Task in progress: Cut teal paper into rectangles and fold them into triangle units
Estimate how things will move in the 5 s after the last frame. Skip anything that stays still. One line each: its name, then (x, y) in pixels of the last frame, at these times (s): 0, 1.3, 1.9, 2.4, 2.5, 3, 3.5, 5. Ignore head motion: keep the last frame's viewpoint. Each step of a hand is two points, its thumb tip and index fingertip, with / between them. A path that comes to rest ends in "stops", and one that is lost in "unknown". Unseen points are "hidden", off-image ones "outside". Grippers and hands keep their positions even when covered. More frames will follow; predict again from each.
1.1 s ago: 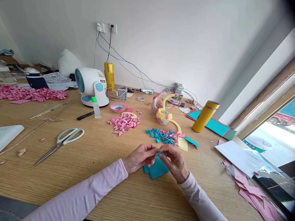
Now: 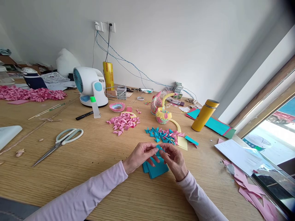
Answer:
right hand: (160, 151)/(159, 147) (160, 150)/(160, 154) (160, 151)/(160, 154) (161, 150)/(160, 153) (161, 151)/(160, 153) (162, 150)/(160, 154) (161, 151)/(157, 153) (160, 150)/(161, 152)

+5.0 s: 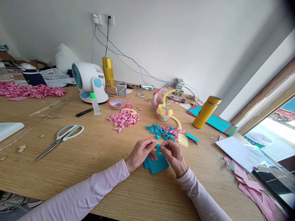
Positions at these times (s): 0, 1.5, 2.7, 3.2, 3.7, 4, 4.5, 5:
left hand: (159, 143)/(159, 149) (159, 143)/(158, 142) (161, 146)/(158, 146) (160, 144)/(159, 148) (160, 145)/(159, 148) (161, 146)/(158, 149) (160, 144)/(159, 147) (160, 147)/(157, 141)
right hand: (161, 146)/(162, 148) (161, 148)/(162, 145) (161, 146)/(162, 145) (161, 147)/(162, 148) (161, 147)/(163, 140) (161, 146)/(162, 141) (161, 149)/(159, 144) (161, 148)/(159, 148)

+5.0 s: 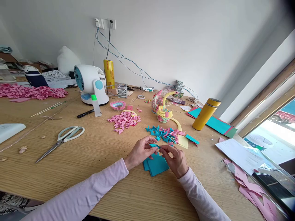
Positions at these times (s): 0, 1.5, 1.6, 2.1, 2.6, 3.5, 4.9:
left hand: (160, 149)/(157, 143) (159, 147)/(155, 139) (160, 147)/(155, 140) (160, 149)/(155, 140) (160, 150)/(154, 141) (158, 148)/(158, 147) (160, 147)/(158, 148)
right hand: (161, 150)/(159, 150) (160, 151)/(157, 151) (160, 151)/(157, 152) (159, 150)/(159, 151) (158, 148)/(162, 143) (161, 148)/(162, 140) (159, 148)/(160, 147)

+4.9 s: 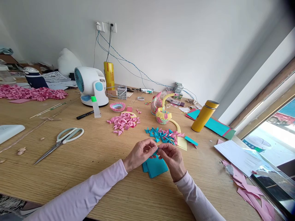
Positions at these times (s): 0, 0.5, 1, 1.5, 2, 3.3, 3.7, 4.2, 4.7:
right hand: (158, 149)/(159, 148) (160, 148)/(160, 145) (161, 147)/(161, 145) (160, 148)/(159, 147) (160, 148)/(159, 146) (157, 150)/(155, 154) (157, 149)/(157, 152) stops

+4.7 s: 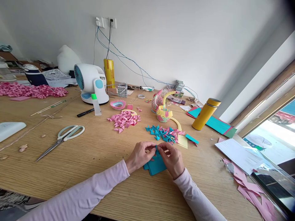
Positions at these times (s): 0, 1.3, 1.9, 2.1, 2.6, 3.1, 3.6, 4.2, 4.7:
left hand: (158, 150)/(160, 148) (158, 142)/(157, 144) (159, 147)/(156, 145) (159, 148)/(156, 147) (160, 148)/(158, 149) (160, 147)/(159, 147) (160, 147)/(159, 146) (159, 146)/(157, 147) (159, 144)/(156, 145)
right hand: (158, 147)/(157, 149) (160, 146)/(162, 141) (160, 147)/(161, 145) (160, 146)/(160, 146) (159, 146)/(161, 149) (158, 148)/(158, 146) (158, 150)/(155, 143) (159, 148)/(154, 142) (161, 146)/(157, 142)

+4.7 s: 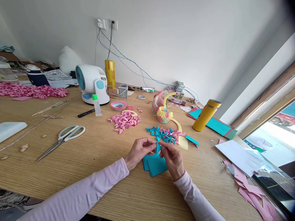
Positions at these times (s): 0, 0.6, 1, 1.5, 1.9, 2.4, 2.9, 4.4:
left hand: (159, 145)/(157, 146) (158, 146)/(160, 146) (159, 145)/(159, 147) (159, 145)/(158, 148) (159, 146)/(159, 150) (160, 149)/(159, 153) (161, 150)/(160, 154) (159, 148)/(159, 148)
right hand: (162, 146)/(157, 143) (163, 147)/(158, 143) (162, 148)/(158, 143) (162, 149)/(157, 144) (162, 148)/(157, 144) (162, 148)/(158, 143) (160, 148)/(160, 150) (160, 148)/(160, 148)

